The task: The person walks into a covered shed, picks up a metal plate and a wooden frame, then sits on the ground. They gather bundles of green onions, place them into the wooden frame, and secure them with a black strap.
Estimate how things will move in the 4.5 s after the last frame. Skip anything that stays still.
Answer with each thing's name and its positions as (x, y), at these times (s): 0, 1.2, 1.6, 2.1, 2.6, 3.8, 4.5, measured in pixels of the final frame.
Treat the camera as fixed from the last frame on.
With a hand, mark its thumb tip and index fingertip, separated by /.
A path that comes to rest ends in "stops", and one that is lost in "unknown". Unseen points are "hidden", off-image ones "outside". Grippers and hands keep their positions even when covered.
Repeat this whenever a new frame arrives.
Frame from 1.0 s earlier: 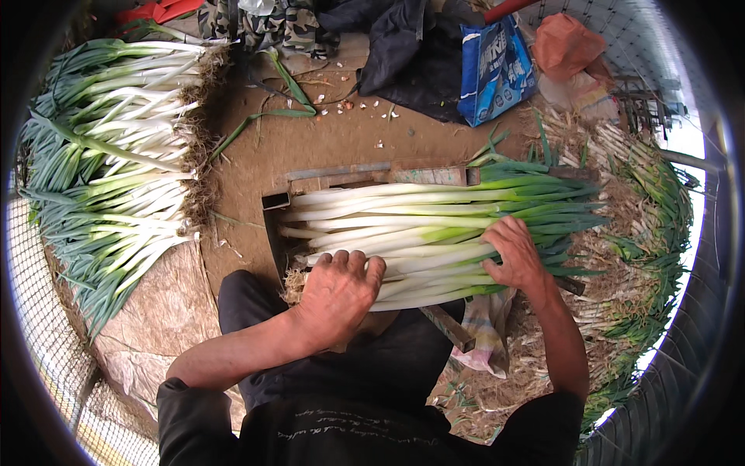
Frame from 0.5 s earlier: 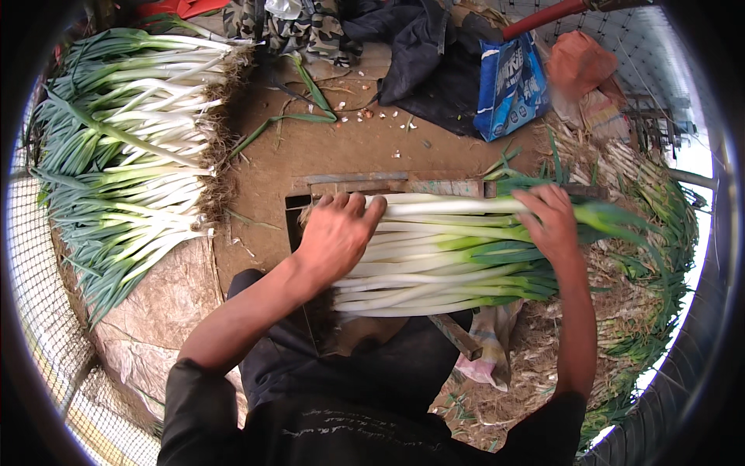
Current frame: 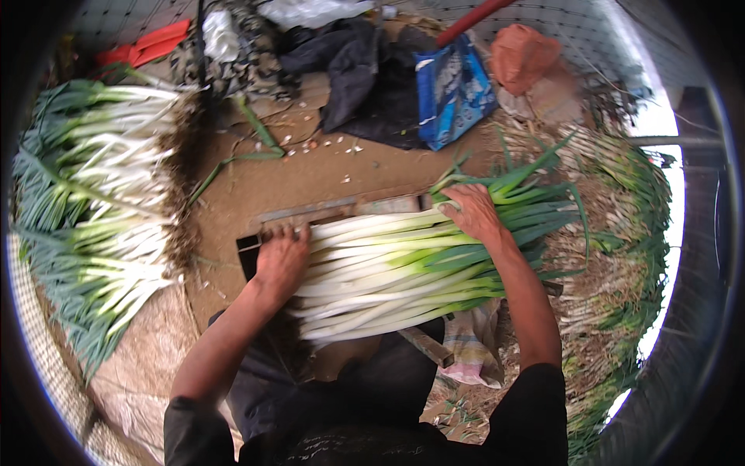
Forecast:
loose green onion leaf: (448, 178) (448, 178) (448, 182) (399, 181) hidden hidden hidden
left hand: (298, 251)/(303, 226) (299, 255)/(302, 228) (297, 250)/(296, 227) (303, 247)/(299, 228) (308, 246)/(311, 224) (320, 284)/(330, 250) (295, 323)/(289, 300)
right hand: (444, 209)/(447, 193) (527, 215)/(553, 207) (470, 190)/(471, 173) (405, 151)/(410, 152) (453, 174)/(457, 153) (439, 261)/(451, 227) (452, 249)/(452, 223)

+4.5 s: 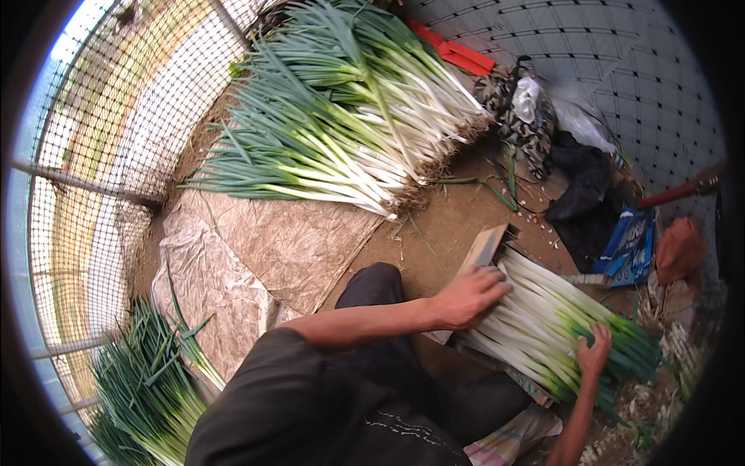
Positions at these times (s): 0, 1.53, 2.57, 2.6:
bunch of green onions: (305, 186) (297, 174) (292, 218) (293, 218)
left hand: (488, 303)/(506, 282) (345, 205)/(356, 206) (306, 295)/(341, 289) (306, 299)/(341, 293)
right hand: (584, 338)/(595, 319) (342, 219)/(365, 192) (307, 197)/(290, 213) (303, 202)/(291, 216)

